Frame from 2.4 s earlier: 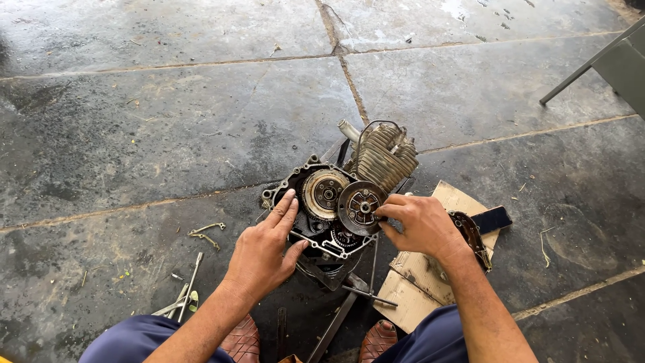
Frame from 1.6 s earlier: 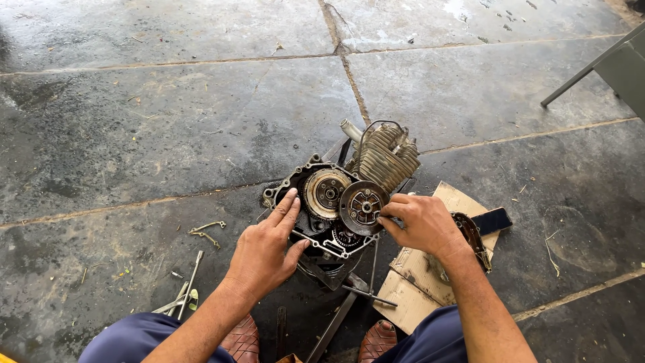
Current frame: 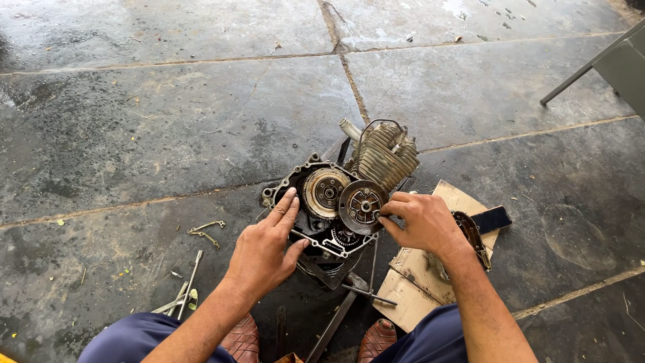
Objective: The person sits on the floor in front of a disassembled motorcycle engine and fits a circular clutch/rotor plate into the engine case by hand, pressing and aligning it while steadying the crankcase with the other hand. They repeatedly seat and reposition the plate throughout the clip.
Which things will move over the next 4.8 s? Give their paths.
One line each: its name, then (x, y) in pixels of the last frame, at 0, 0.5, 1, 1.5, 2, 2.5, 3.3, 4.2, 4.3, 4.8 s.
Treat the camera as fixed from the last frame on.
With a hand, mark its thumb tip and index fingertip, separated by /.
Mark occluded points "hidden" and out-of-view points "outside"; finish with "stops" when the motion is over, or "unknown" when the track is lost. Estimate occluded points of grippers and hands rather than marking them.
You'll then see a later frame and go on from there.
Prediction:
right hand: (385, 219)/(387, 214) (381, 219)/(383, 214) (367, 219)/(373, 214) (351, 218)/(356, 213) (351, 222)/(354, 213) (351, 218)/(347, 209) stops

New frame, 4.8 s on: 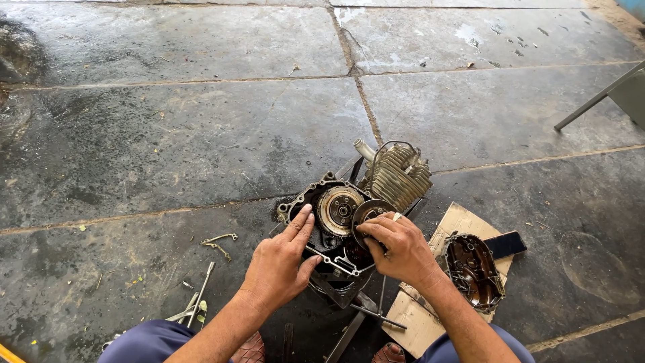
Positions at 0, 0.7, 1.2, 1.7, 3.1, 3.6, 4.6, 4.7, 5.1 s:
right hand: (364, 238)/(360, 228) (363, 237)/(359, 229) (362, 237)/(362, 230) (367, 237)/(363, 232) (362, 238)/(363, 229) (361, 237)/(365, 231) (377, 214)/(378, 207) stops

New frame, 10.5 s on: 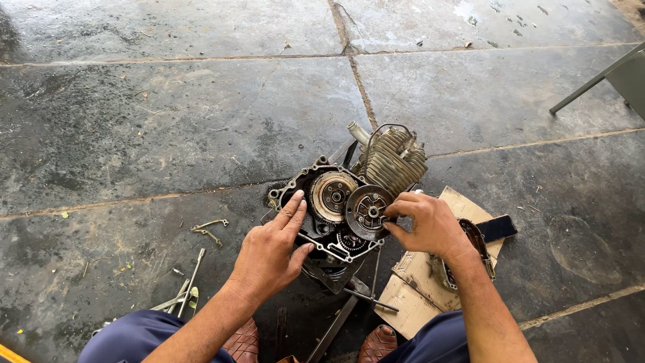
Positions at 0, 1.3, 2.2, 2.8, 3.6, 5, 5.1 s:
left hand: (310, 249)/(301, 200) (311, 248)/(302, 199) (310, 248)/(302, 199) (311, 249)/(301, 200) (311, 248)/(301, 200) (365, 222)/(356, 213) (364, 219)/(355, 214)

